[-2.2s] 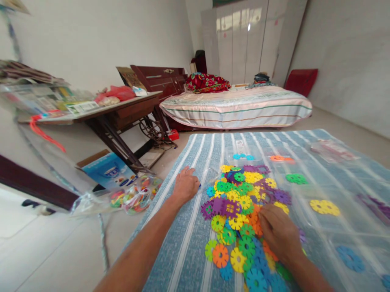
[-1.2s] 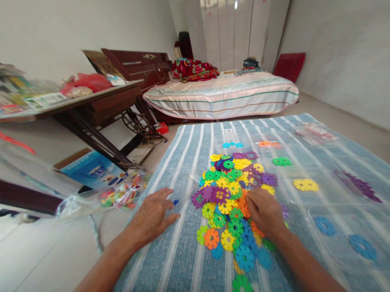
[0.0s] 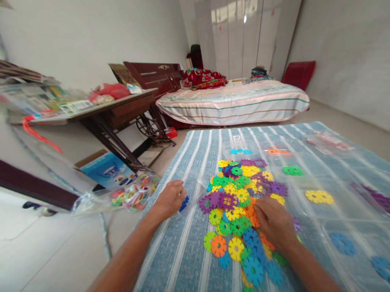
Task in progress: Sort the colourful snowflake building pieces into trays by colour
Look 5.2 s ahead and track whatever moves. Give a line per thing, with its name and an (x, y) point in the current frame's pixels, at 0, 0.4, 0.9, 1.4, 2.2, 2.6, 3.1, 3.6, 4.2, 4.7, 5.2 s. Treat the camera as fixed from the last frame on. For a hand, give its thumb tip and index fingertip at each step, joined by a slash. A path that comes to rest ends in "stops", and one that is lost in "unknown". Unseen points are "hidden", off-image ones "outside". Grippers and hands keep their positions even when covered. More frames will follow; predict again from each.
clear plastic tray with dark blue pieces: (183, 198) (183, 194) (185, 189) (187, 185) stops
purple square window piece: (225, 201) (225, 201) (225, 201) (226, 200) (243, 213) (278, 201) (373, 196) (373, 196) (373, 196) (373, 196) hidden
solid purple square piece: (210, 202) (210, 202) (210, 202) (210, 202) (210, 202) (210, 202) (215, 193) (215, 196) (219, 200) (289, 181) (387, 195)
left hand: (184, 192)/(184, 200) (188, 199)/(187, 199) (193, 196)/(193, 200) (217, 205)/(220, 196) (239, 222)/(241, 204) (223, 206)/(223, 194) (215, 201)/(213, 193) (215, 202)/(214, 194) (220, 207)/(220, 196) (225, 211)/(224, 199) (234, 220)/(232, 218)
right hand: (258, 206)/(253, 207) (257, 206)/(253, 207) (257, 206)/(253, 207) (258, 205)/(253, 206) (248, 213)/(244, 205) (287, 198)/(284, 195) outside (252, 209)/(248, 209) (229, 201)/(224, 190) (297, 176)/(298, 175) (389, 181)/(389, 180)

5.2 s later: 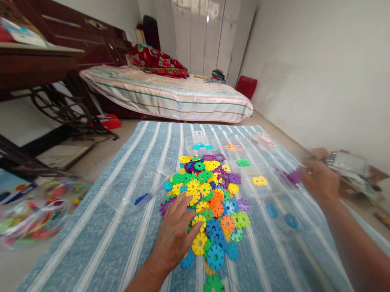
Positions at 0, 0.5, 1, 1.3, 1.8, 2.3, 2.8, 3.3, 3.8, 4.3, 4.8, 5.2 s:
left hand: (197, 221)/(195, 219) (191, 213)/(189, 216) (186, 208)/(184, 205) (186, 209)/(185, 206) (186, 210)/(186, 208) (186, 211)/(186, 210) (184, 210)/(185, 208) (181, 209)/(185, 209) (178, 209)/(183, 209) (177, 209)/(181, 208) (179, 209)/(184, 209) (180, 208)/(184, 208)
right hand: (294, 168)/(294, 167) (208, 220)/(207, 210) (208, 218)/(206, 211) (207, 219)/(205, 209) (212, 210)/(207, 208) (213, 202)/(214, 209) (227, 180)/(226, 188) (218, 189)/(216, 188) (195, 219)/(191, 221) (209, 145)/(208, 148) (213, 199)/(210, 202) (219, 263)/(215, 245)

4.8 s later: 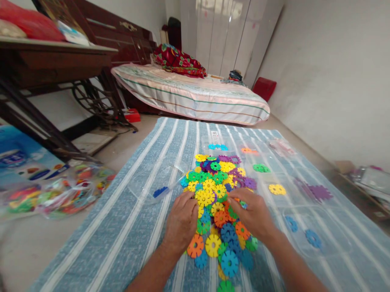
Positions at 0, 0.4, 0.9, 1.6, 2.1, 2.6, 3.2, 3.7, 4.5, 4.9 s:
small light blue snowflake piece: hidden hidden hidden hidden hidden hidden (214, 237) (218, 140) (218, 148) hidden
large blue snowflake piece: (229, 263) (229, 263) (231, 267) (235, 254) stops
right hand: (231, 199)/(226, 202) (232, 265)/(229, 246) (234, 260)/(232, 263) (222, 163)/(220, 167) (196, 268)/(199, 254) (211, 253)/(207, 259) (217, 235)/(216, 245) (227, 136)/(232, 149) (208, 253)/(207, 254) (223, 146)/(224, 148)

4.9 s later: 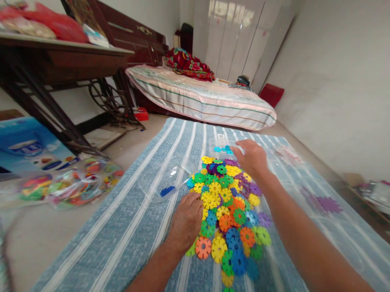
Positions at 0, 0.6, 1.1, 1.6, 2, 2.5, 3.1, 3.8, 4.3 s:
large blue snowflake piece: (238, 264) (238, 264) (238, 264) (238, 264) (238, 264) (238, 264) (238, 264) (243, 264) (313, 238)
right hand: (233, 150)/(233, 152) (252, 228)/(246, 226) (255, 276)/(255, 261) (260, 272)/(252, 262) (264, 271)/(253, 262) (239, 173)/(237, 180) (242, 212)/(238, 213) (250, 262)/(247, 261) (329, 249)/(327, 246)

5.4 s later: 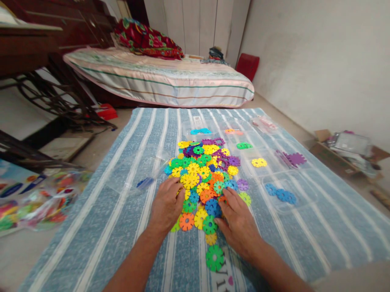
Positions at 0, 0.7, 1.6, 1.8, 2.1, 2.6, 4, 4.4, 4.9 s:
large blue snowflake piece: (213, 208) (212, 205) (276, 197) stops
left hand: (183, 190)/(185, 188) (184, 188)/(184, 185) (223, 243)/(219, 210) (221, 263)/(218, 221) (219, 247)/(216, 219) (211, 232)/(212, 219) (206, 225)/(212, 219) stops
right hand: (221, 217)/(216, 206) (223, 211)/(224, 212) (225, 210)/(222, 207) (214, 210)/(215, 201) (211, 209)/(213, 198) (212, 210)/(214, 201) (212, 211)/(213, 198) (216, 214)/(215, 202) (217, 214)/(216, 203)

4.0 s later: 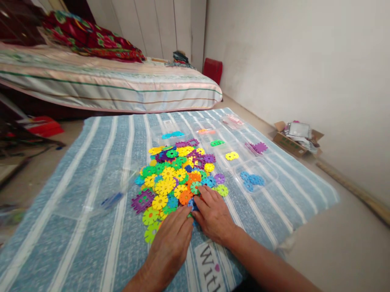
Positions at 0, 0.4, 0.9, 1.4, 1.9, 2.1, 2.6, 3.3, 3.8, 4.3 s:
blue snowflake piece: (193, 204) (193, 204) (193, 204) (195, 208) (203, 206) (202, 206) (248, 179) (247, 175) stops
left hand: (188, 228)/(194, 221) (186, 230)/(193, 223) (187, 229)/(192, 223) (185, 226)/(190, 222) (185, 224)/(190, 219) (185, 224)/(189, 218) (184, 223)/(189, 218) (187, 223)/(188, 215) (189, 222)/(191, 213) (188, 221)/(192, 213)
right hand: (193, 212)/(193, 200) (197, 215)/(195, 204) (198, 214)/(196, 204) (204, 211)/(199, 209) (208, 201)/(205, 210) (209, 201)/(205, 209) (251, 179)/(251, 178) (195, 204)/(203, 185) (192, 204)/(194, 198) (189, 204)/(188, 202)

